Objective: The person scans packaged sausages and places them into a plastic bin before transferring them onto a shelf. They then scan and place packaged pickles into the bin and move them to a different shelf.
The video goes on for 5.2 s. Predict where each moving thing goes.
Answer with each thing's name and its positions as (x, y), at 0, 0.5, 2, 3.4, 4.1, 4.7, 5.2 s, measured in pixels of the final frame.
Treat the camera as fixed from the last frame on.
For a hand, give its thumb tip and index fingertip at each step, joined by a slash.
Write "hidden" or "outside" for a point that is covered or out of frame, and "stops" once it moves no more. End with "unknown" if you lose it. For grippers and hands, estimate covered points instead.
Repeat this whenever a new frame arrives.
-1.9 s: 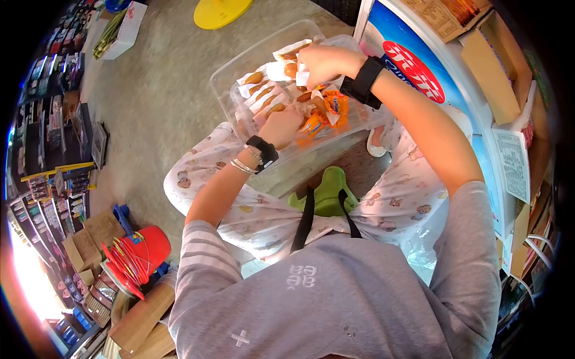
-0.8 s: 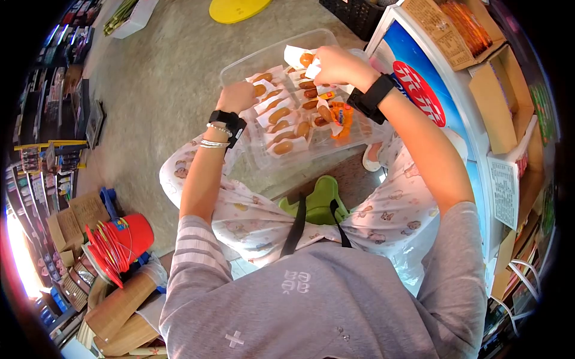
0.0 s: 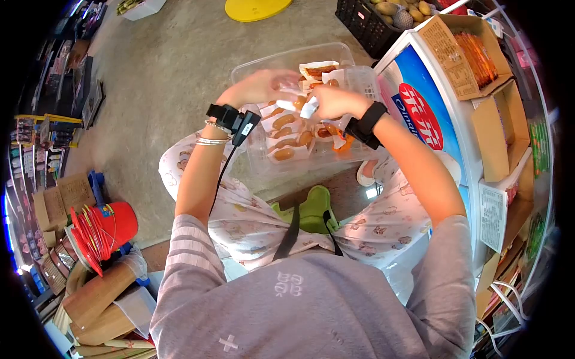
short sausage in white packet: (292, 90) (272, 86) (267, 87) stops
sausage in white packet: (306, 105) (307, 110) (333, 89) stops
short sausage in white packet: (330, 126) (330, 126) (330, 126) (330, 126) (331, 128) (332, 130) (283, 141)
left hand: (294, 94)/(301, 73) (262, 94)/(266, 87) (260, 97)/(262, 96) (278, 106)/(276, 105) (277, 126)/(280, 119) (267, 116)/(265, 117) (271, 119)/(271, 118)
right hand: (314, 117)/(312, 109) (298, 90)/(301, 95) (305, 126)/(307, 128) (304, 113)/(305, 119) (295, 132)/(287, 128) (321, 119)/(325, 112) (288, 127)/(290, 127)

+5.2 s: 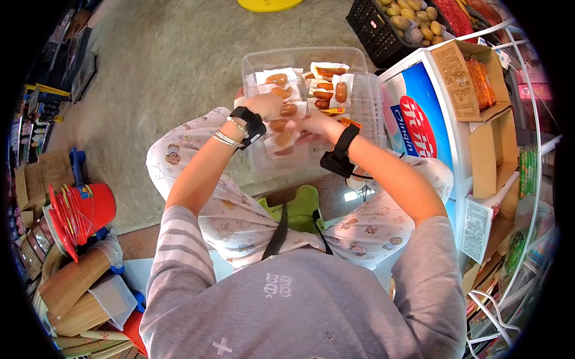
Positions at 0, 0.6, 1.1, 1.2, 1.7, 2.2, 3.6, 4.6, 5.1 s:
orange snack packet: (350, 126) (350, 126) (350, 126) (350, 126) (342, 139) (318, 73) hidden hidden hidden
left hand: (275, 112)/(274, 111) (282, 129)/(275, 128) (285, 117)/(282, 115) (285, 115)/(282, 113) (284, 112)/(280, 109) (301, 64)/(306, 67) (268, 66)/(272, 61) (273, 72)/(276, 73) (273, 75)/(274, 75)
right hand: (292, 123)/(293, 123) (305, 131)/(308, 130) (316, 99)/(310, 94) (320, 95)/(317, 93) (353, 128)/(351, 121) (341, 76)/(342, 72) (339, 77)/(342, 77) (305, 145)/(291, 133) (302, 139)/(295, 132)

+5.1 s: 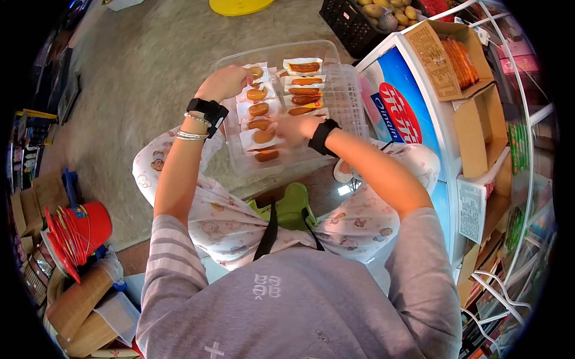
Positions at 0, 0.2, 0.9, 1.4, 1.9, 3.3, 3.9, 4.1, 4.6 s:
left hand: (245, 77)/(247, 77) (248, 79)/(251, 78) (290, 112)/(288, 111) (300, 111)/(303, 107) (285, 91)/(287, 86) (286, 78)/(286, 76) (201, 65)/(196, 73) (226, 117)/(218, 131) (234, 116)/(227, 126)
right hand: (280, 137)/(274, 130) (296, 108)/(301, 106) (322, 122)/(323, 120) (315, 125)/(314, 121) (309, 115)/(309, 110) (309, 76)/(301, 60) (339, 72)/(341, 70) (357, 97)/(363, 100) (349, 122)/(357, 127)

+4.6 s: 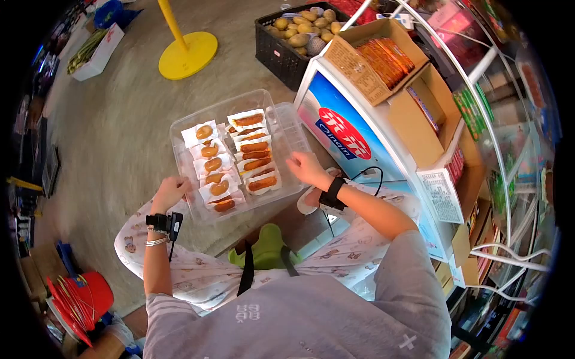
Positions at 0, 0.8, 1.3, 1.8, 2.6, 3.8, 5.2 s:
clear plastic bin of white packets: (235, 156) (344, 55) (461, 51) (460, 35) (457, 28) (446, 15) (446, 17)
left hand: (188, 179)/(186, 189) (202, 23)/(196, 48) outside unknown
right hand: (287, 159)/(296, 161) (454, 108)/(459, 125) (527, 128)/(529, 144) (542, 106)/(539, 112) unknown

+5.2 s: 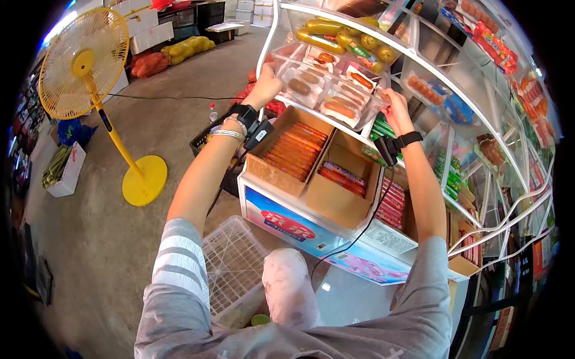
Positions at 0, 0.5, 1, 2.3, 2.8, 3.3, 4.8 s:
left hand: (284, 79)/(281, 65) (277, 78)/(279, 62) (280, 90)/(276, 73) (209, 220)/(213, 222) (193, 221)/(198, 220) (192, 212)/(196, 213) (195, 219)/(194, 218)
right hand: (384, 86)/(385, 91) (382, 86)/(383, 92) (377, 93)/(379, 101) (300, 258)/(304, 252) (324, 82)/(323, 72) (327, 65)/(327, 67) (356, 209)/(358, 202)

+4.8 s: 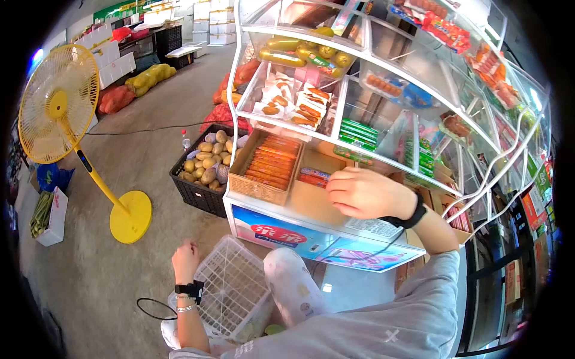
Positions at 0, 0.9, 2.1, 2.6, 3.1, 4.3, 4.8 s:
clear bin of packaged pickles: (304, 50) (303, 47) (310, 24) (310, 21) (309, 27) (306, 18) hidden
left hand: (193, 244)/(191, 243) (182, 252)/(182, 252) (185, 256)/(184, 256) (184, 263)/(183, 263) (195, 229)/(196, 226) outside unknown
right hand: (341, 202)/(340, 196) (315, 33)/(328, 41) outside outside (332, 2)/(351, 6) outside/(350, 1) unknown

